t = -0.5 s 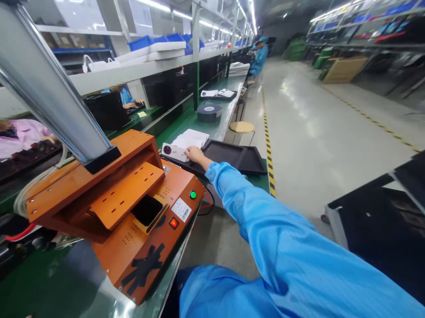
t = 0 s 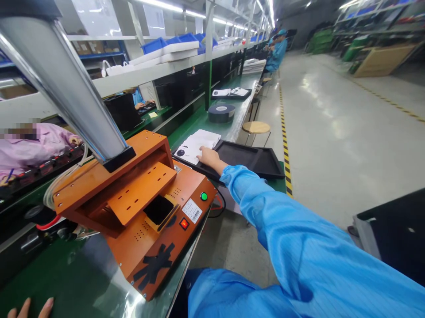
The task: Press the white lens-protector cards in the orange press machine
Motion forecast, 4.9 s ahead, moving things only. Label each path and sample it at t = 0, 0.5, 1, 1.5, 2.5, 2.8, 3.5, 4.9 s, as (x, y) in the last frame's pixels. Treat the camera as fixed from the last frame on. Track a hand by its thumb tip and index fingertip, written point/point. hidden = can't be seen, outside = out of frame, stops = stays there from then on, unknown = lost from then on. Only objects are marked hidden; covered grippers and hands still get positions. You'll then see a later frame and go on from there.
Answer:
small clear plastic film: (125, 286) (125, 286) (125, 286) (125, 286) (115, 316) (117, 312) (110, 317) outside
right hand: (198, 155)/(200, 150) (195, 252)/(196, 257) outside outside outside outside outside outside

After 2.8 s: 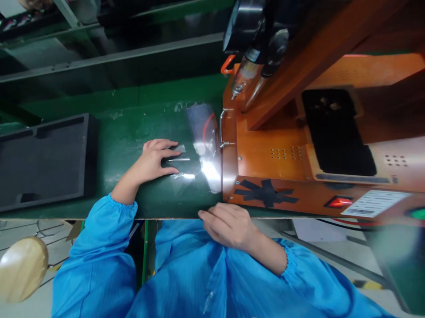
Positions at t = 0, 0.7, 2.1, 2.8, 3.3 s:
left hand: (180, 172)/(180, 155) (174, 165)/(172, 160) (174, 168)/(170, 167) (176, 172)/(178, 164) (183, 170)/(188, 154)
right hand: (202, 214)/(197, 212) (179, 167)/(174, 155) (174, 165)/(172, 163) (179, 172)/(179, 173) (183, 215)/(182, 219)

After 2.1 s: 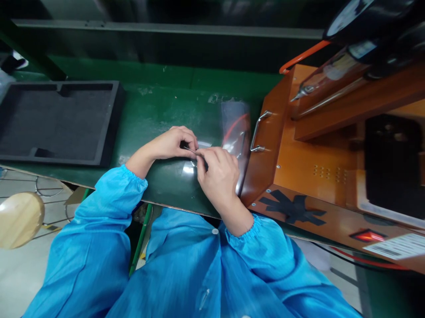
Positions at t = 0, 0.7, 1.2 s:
small clear plastic film: (195, 158) (197, 158) (206, 161)
left hand: (198, 158)/(192, 155) (200, 162)/(202, 155) (203, 162)/(212, 147)
right hand: (199, 155)/(196, 152) (204, 163)/(203, 164) (202, 207)/(200, 211)

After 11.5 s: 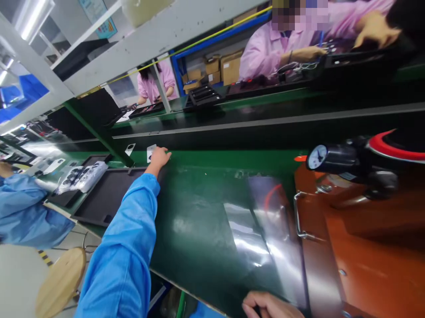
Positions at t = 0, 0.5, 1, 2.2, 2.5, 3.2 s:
white card with black lens circle: (152, 153) (160, 149) (185, 148) (227, 287) (226, 284) (223, 283)
left hand: (173, 153)/(169, 151) (167, 154)/(162, 153) (181, 150)/(180, 148) (226, 312)/(218, 280) (228, 314)/(218, 281) (229, 317)/(222, 286)

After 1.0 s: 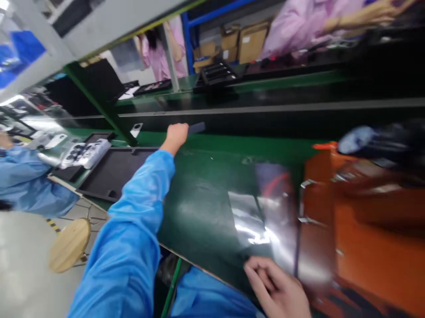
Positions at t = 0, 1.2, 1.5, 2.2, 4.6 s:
white card with black lens circle: (193, 129) (224, 257) (223, 255) (221, 254) hidden
left hand: (189, 132)/(187, 130) (219, 279)/(214, 254) (221, 281)/(214, 255) (221, 283)/(218, 259) (211, 185)/(211, 186)

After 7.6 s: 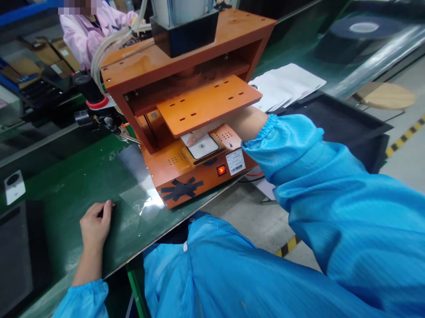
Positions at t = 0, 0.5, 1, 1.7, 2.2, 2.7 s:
small clear plastic film: (136, 203) (136, 203) (136, 203) (136, 203) (136, 203) (112, 200)
left hand: (110, 201)/(113, 205) (117, 204)/(119, 200) (177, 188)/(151, 171) (141, 205)/(141, 197) (122, 183)/(115, 172) (116, 196)/(114, 193)

